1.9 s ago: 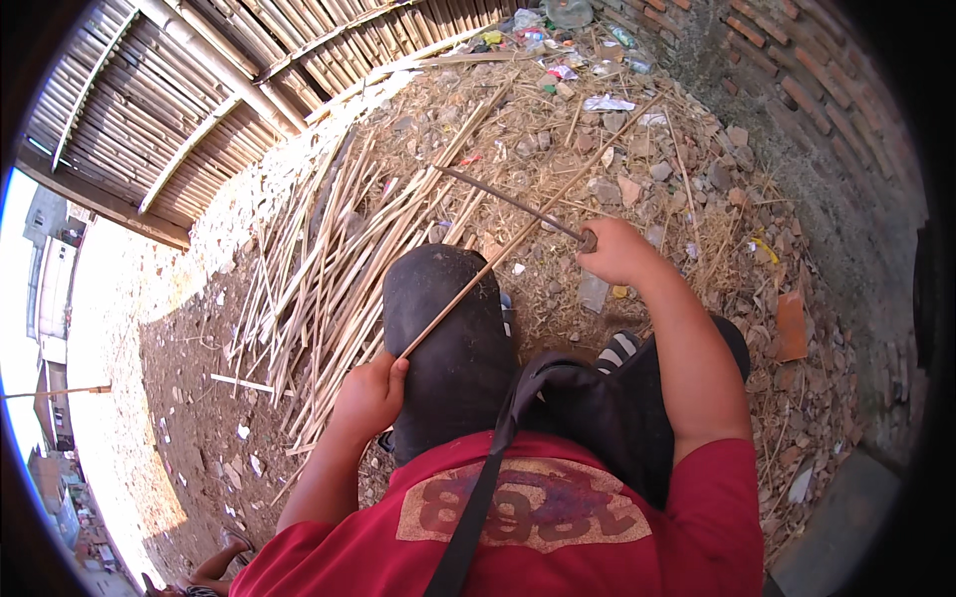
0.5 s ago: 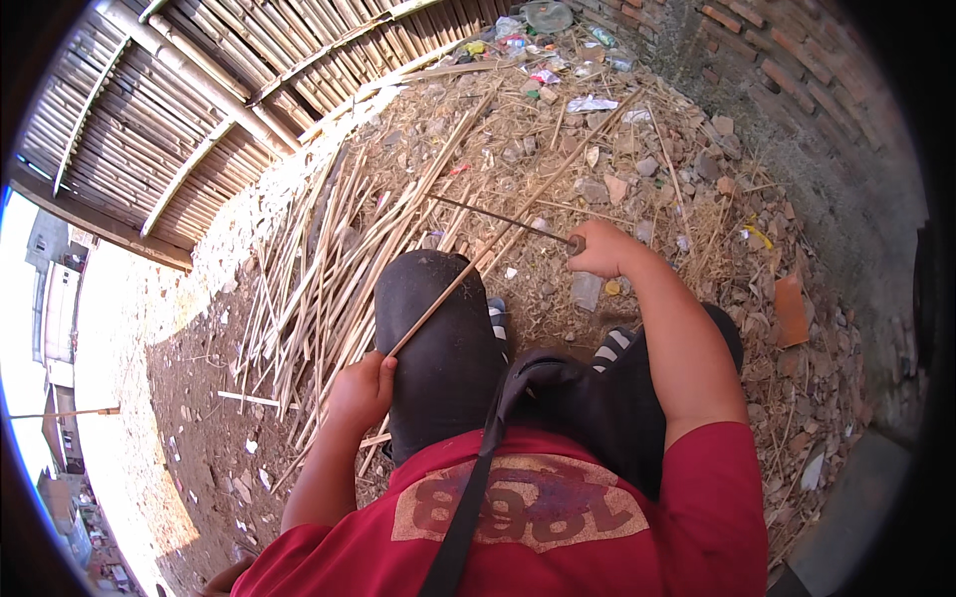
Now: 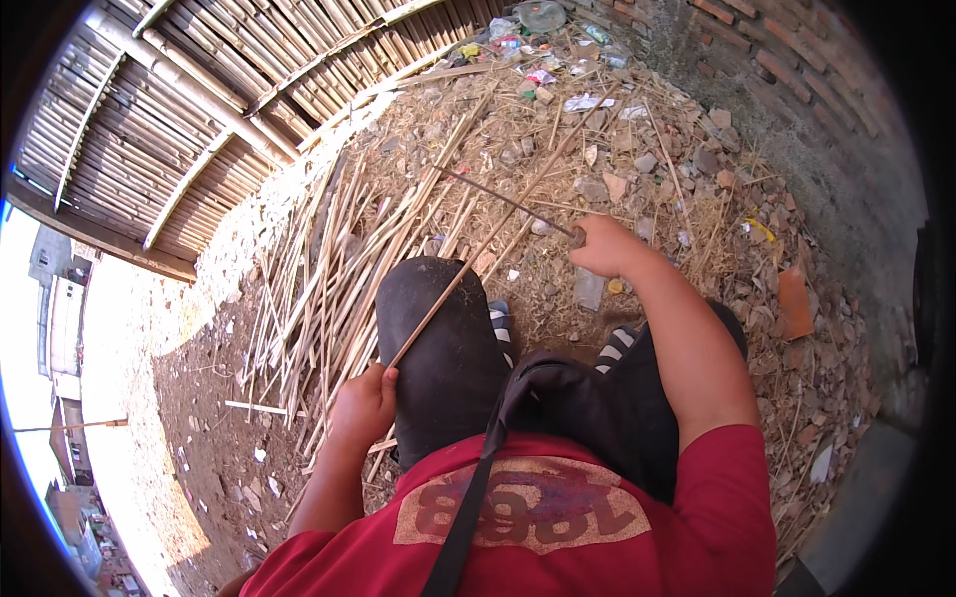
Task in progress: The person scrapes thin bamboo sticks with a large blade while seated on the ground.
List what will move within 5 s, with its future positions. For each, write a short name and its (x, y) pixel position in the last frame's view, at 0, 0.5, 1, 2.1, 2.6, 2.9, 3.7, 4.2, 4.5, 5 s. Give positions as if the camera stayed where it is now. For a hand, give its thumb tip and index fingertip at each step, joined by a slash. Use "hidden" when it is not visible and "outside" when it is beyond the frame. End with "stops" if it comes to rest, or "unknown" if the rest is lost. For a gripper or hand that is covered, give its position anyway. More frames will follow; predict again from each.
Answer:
machete with wooden handle: (509, 201) (465, 264) (540, 181) (585, 142) (573, 139) (518, 166) (507, 204) (520, 188) (516, 196) (466, 232)
thin bamboo stick: (469, 264) (470, 272) (471, 268) (489, 266) (490, 270) (478, 271) (474, 266) (472, 262) (473, 259) (476, 255)
right hand: (577, 259)/(579, 251) (553, 275)/(552, 263) (586, 245)/(590, 231) (566, 211)/(568, 214) (561, 214)/(563, 215) (564, 230)/(581, 218) (577, 256)/(574, 245) (578, 251)/(586, 240) (581, 249)/(591, 228) (544, 271)/(549, 248)

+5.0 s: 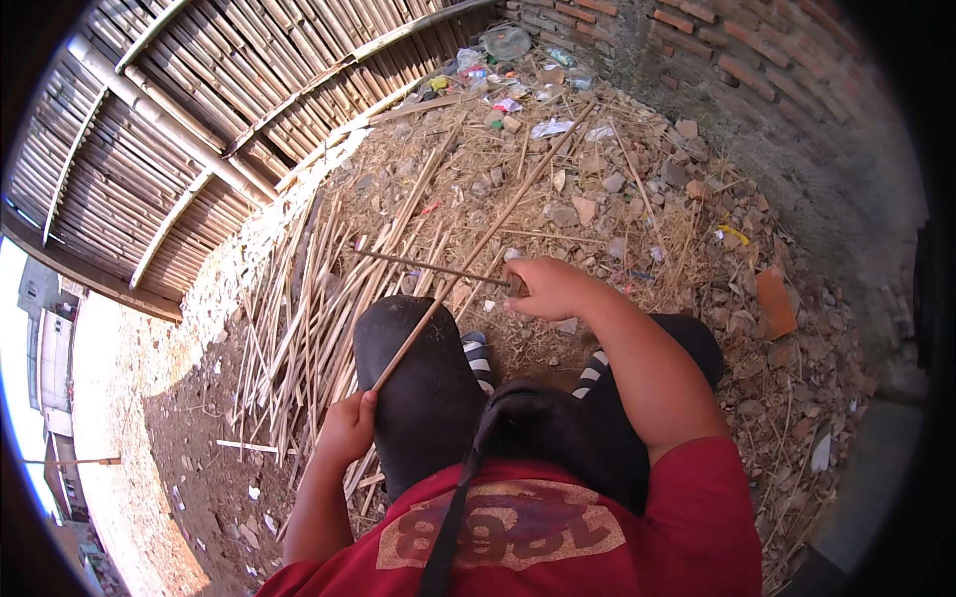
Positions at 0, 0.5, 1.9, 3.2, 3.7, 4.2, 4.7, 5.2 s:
machete with wooden handle: (436, 269) (495, 215) (509, 191) (480, 196) (451, 257) (442, 275) (476, 237) (469, 253)
right hand: (513, 301)/(518, 278) (547, 268)/(548, 250) (540, 257)/(543, 248) (534, 265)/(539, 251) (528, 296)/(529, 280) (525, 291)/(525, 280) (541, 284)/(543, 275) (536, 297)/(532, 285)

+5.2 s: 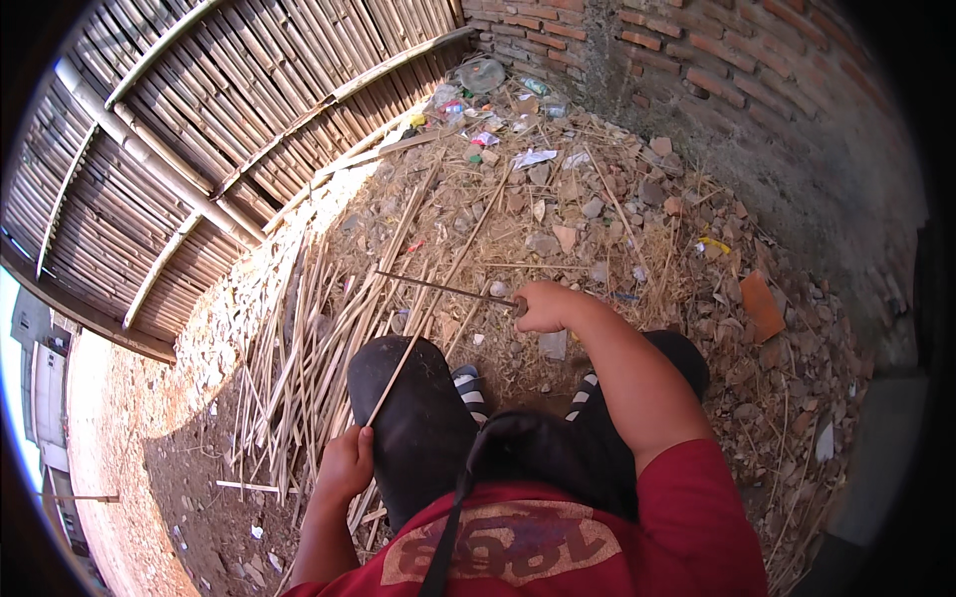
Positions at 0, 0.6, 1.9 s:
machete with wooden handle: (453, 291) (433, 331) (448, 302)
right hand: (520, 328)/(516, 316) (509, 347)/(514, 325) (526, 325)/(525, 312)

